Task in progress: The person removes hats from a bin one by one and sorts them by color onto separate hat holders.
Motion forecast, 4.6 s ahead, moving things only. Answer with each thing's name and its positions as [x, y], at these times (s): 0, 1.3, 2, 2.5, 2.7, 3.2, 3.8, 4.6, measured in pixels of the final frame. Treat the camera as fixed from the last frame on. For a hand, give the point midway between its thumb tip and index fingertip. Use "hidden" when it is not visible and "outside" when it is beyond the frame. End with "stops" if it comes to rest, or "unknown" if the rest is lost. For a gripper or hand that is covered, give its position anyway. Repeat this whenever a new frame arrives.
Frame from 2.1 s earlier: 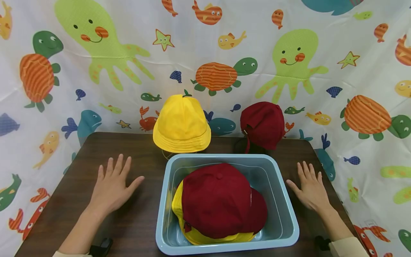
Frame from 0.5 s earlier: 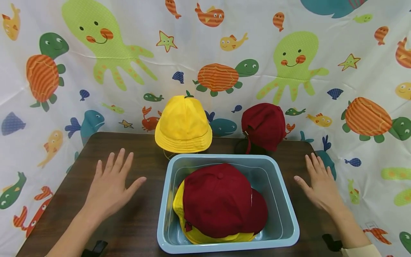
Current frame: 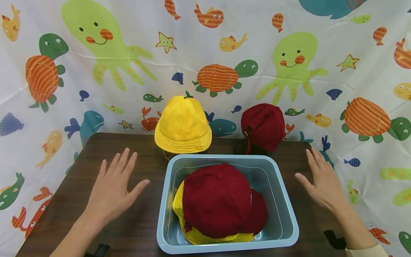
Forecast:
left hand: [132, 166] [145, 176] [151, 181] [156, 185] [157, 187] stops
right hand: [286, 160] [269, 154] [252, 155] [240, 159] [234, 162] [221, 168] [210, 174] [205, 180]

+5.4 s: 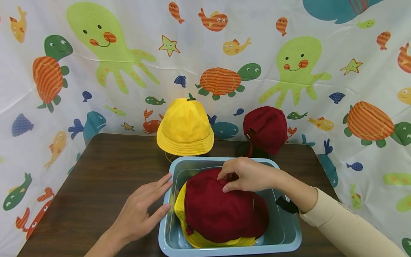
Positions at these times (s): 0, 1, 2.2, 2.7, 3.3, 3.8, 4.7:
maroon cap: [223, 204] [223, 203] [225, 193] [230, 182] [245, 159] [258, 138] [277, 119]
right hand: [208, 186] [214, 180] [224, 167] [234, 153] [255, 133] [269, 112] [285, 93]

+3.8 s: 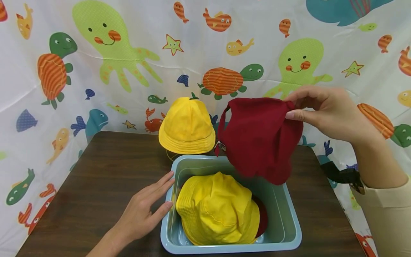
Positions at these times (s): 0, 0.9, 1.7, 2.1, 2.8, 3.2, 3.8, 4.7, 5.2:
maroon cap: [261, 138] [279, 119] [281, 115] [279, 117] [275, 124] [272, 126] [270, 129] [268, 130] [267, 130]
right hand: [271, 112] [287, 93] [284, 91] [280, 95] [273, 101] [270, 105] [266, 108] [264, 109] [267, 107]

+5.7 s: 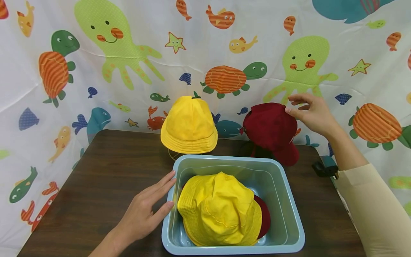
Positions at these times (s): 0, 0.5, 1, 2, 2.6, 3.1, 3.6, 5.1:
yellow bucket hat: [220, 209] [220, 209] [220, 209] [220, 209] [220, 209] [220, 209] [218, 208] [227, 193]
right hand: [272, 105] [267, 110] [255, 128] [224, 174] [216, 190] [215, 191] [218, 189] [231, 162]

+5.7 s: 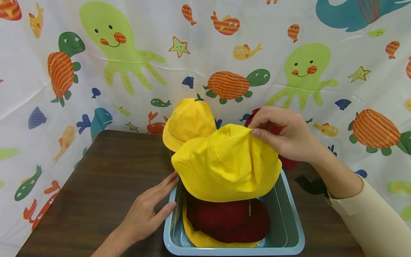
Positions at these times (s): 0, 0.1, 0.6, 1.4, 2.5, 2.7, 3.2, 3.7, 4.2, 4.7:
yellow bucket hat: [228, 164] [228, 161] [225, 139] [220, 101] [197, 107] [196, 111] [194, 123] stops
right hand: [238, 133] [237, 127] [235, 100] [228, 60] [198, 74] [196, 79] [191, 91] [191, 94] [197, 92] [207, 92]

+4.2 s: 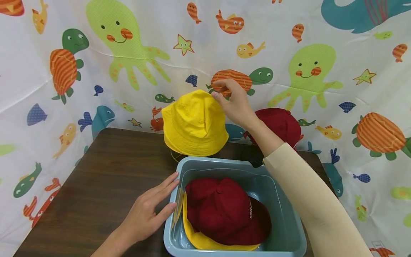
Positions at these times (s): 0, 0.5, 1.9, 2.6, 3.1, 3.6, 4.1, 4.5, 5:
right hand: [201, 91] [211, 92] [221, 136] [217, 164] [213, 180] [214, 189] [214, 194] [213, 196] [213, 198]

